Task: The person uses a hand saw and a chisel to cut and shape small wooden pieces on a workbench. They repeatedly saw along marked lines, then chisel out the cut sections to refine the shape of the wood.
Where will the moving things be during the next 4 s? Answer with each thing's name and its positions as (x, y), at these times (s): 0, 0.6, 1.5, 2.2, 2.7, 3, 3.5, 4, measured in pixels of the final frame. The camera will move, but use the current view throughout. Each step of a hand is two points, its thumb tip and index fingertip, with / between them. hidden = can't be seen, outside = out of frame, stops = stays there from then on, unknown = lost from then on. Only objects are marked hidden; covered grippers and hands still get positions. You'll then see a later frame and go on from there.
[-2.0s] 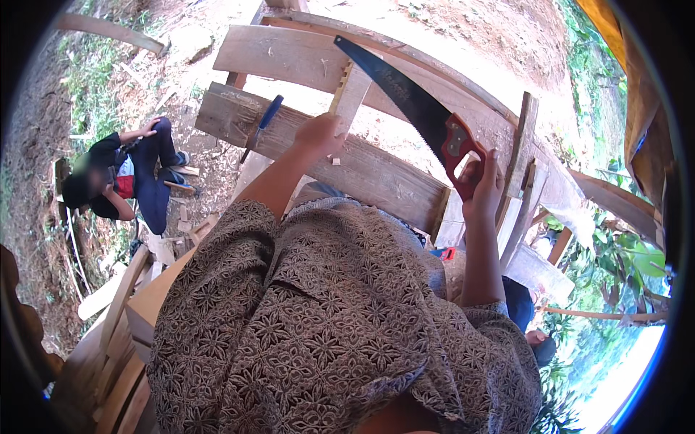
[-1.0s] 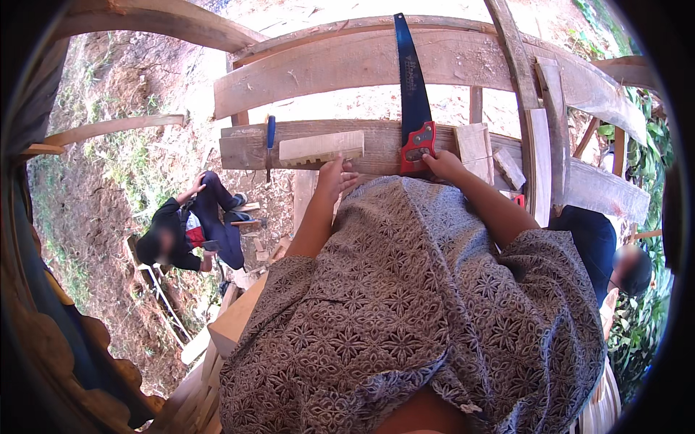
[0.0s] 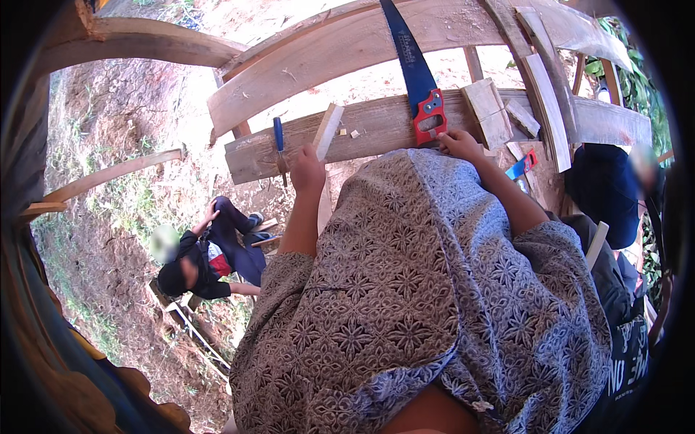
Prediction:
notched wooden piece: (325, 135) (308, 146) stops
blue-handled chisel: (280, 148) (280, 148) (294, 140) (270, 149) (280, 140) (292, 140) (295, 141) (301, 143)
left hand: (324, 156)/(307, 145) (316, 158)/(298, 147) (293, 135)/(285, 129) (268, 145)/(257, 138) (284, 136)/(276, 129) (293, 142)/(285, 129) (303, 147)/(300, 136) (311, 145)/(304, 134)
right hand: (438, 135)/(438, 141) (430, 157)/(427, 159) (463, 171)/(458, 173) (460, 170)/(457, 173) (456, 178)/(453, 181) stops

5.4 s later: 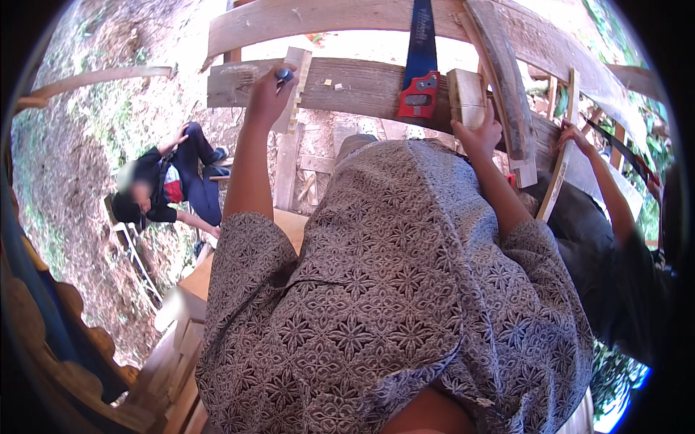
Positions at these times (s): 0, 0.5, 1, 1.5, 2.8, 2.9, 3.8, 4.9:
notched wooden piece: (293, 91) (293, 91) (293, 91) hidden (286, 76) (284, 75) (256, 92) (256, 92)
blue-handled chisel: (285, 76) (285, 79) (282, 87) hidden (268, 98) (266, 96) (261, 64) (258, 62)
thick wooden block: (467, 100) (396, 79) (298, 72) (268, 87) (398, 92) (383, 90) (354, 106) (358, 115)
left hand: (295, 80)/(292, 70) (297, 81)/(293, 74) (292, 88)/(287, 79) (288, 84)/(286, 71) (279, 104)/(265, 87) (275, 103)/(264, 85) (268, 68)/(268, 58) (263, 62)/(257, 53)
right hand: (456, 122)/(492, 100) (402, 100)/(399, 67) (333, 97)/(331, 14) (310, 114)/(276, 72) (415, 128)/(438, 99) (404, 125)/(431, 93) (366, 134)/(397, 105) (365, 142)/(394, 114)

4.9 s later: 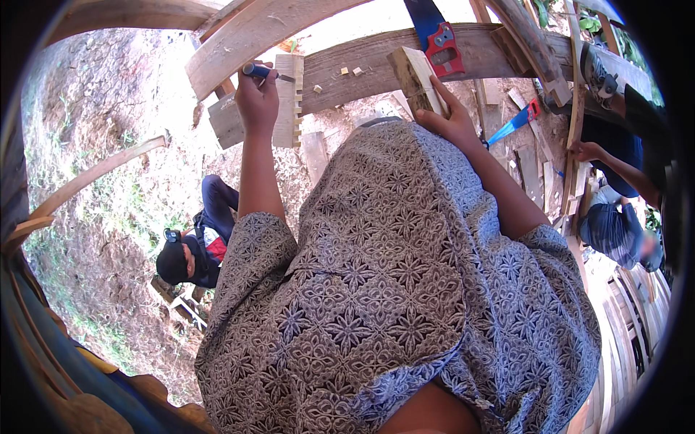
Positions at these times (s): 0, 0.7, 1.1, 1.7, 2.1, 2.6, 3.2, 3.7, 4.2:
notched wooden piece: (288, 101) (288, 101) (271, 94) (275, 95) (278, 104) stops
blue-handled chisel: (268, 74) (228, 91) (294, 111) (296, 118) (243, 73) (251, 67) stops
thick wooden block: (418, 84) (424, 85) (418, 84) (426, 79) (414, 79) (415, 78) (415, 76) (427, 52) (438, 43)
left hand: (273, 71)/(262, 65) (228, 85)/(218, 81) (316, 113)/(283, 102) (306, 121)/(282, 104) (250, 70)/(237, 67) (262, 64)/(250, 60) (271, 62)/(257, 57) stops
right hand: (420, 114)/(431, 79) (424, 117)/(437, 82) (424, 115)/(432, 77) (435, 108)/(441, 72) (419, 110)/(428, 75) (416, 109)/(428, 77) (415, 107)/(429, 74) (436, 74)/(436, 45) (451, 63)/(448, 40)

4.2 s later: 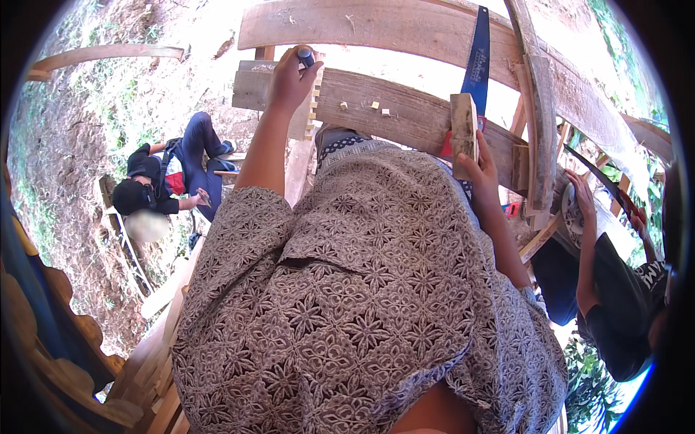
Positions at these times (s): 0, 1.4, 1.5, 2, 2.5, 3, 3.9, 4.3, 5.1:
blue-handled chisel: (307, 59) (310, 57) (314, 58) (322, 63) (328, 64) (310, 70) (287, 79) (310, 51) (279, 76)
thick wooden block: (464, 132) (439, 122) (442, 122) (435, 123) (388, 76) (336, 75) (423, 116) (417, 118) (415, 121)
left hand: (320, 63)/(314, 56) (325, 64)/(319, 57) (326, 65)/(320, 58) (331, 72)/(325, 61) (336, 74)/(331, 62) (327, 69)/(332, 57) (272, 70)/(277, 72) (305, 39)/(306, 36) (298, 55)/(288, 56)
right hand: (462, 157)/(473, 133) (434, 147)/(457, 125) (436, 147)/(458, 125) (428, 150)/(453, 125) (366, 98)/(429, 51) (330, 110)/(340, 59) (414, 134)/(438, 115) (408, 141)/(432, 117) (402, 147)/(423, 119)

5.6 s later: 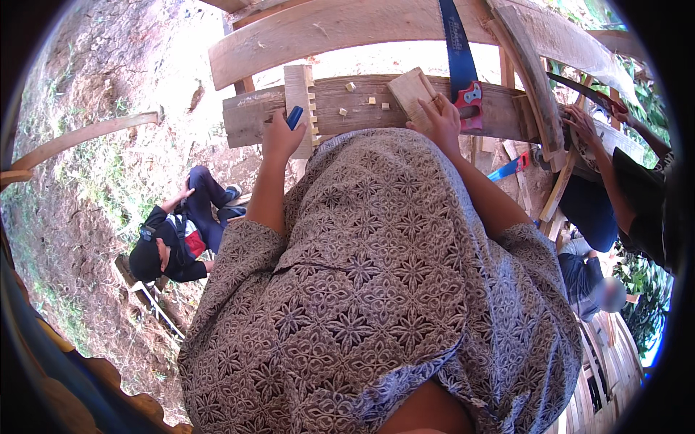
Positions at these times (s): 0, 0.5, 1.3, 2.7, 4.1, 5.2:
notched wooden piece: (301, 106) (301, 106) (297, 107) (319, 80) (395, 57) (395, 44)
blue-handled chisel: (291, 122) (382, 103) (491, 108) (542, 148) stops
thick wooden block: (415, 98) (491, 127) stops
left hand: (304, 122)/(283, 112) (378, 112)/(377, 97) (306, 103)/(277, 94) (280, 99)/(294, 91) (396, 126)/(384, 111) (410, 130)/(395, 93)
right hand: (412, 124)/(418, 99) (386, 107)/(384, 101) (494, 142)/(492, 137) (474, 109)/(468, 107) (401, 64)/(402, 70) (397, 61)/(399, 67)

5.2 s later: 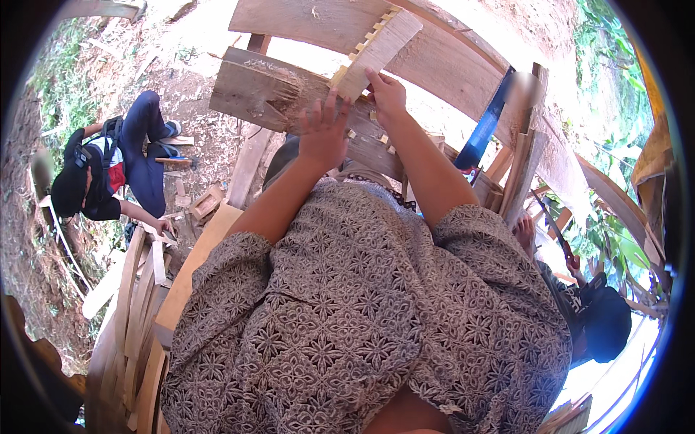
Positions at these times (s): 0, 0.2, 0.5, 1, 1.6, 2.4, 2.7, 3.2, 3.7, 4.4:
hand saw with red handle: (481, 135) (481, 135) (481, 135) (481, 135) (481, 135) (481, 135) (481, 135) (481, 135) (475, 165) (489, 173)
notched wooden piece: (376, 54) (371, 52) (356, 45) (349, 37) (376, 69) stops
left hand: (344, 137)/(348, 98) (342, 135)/(343, 95) (317, 122)/(320, 83) (317, 79)/(312, 55) (373, 78)/(347, 82) outside unknown
right hand: (367, 70)/(365, 75) (367, 71)/(363, 76) (388, 106)/(382, 102) (424, 181)/(418, 176) (428, 197)/(423, 194) (435, 204)/(426, 204) (442, 194)/(428, 196) (441, 192)/(429, 196) (452, 203)/(443, 207) (470, 218)/(474, 212)

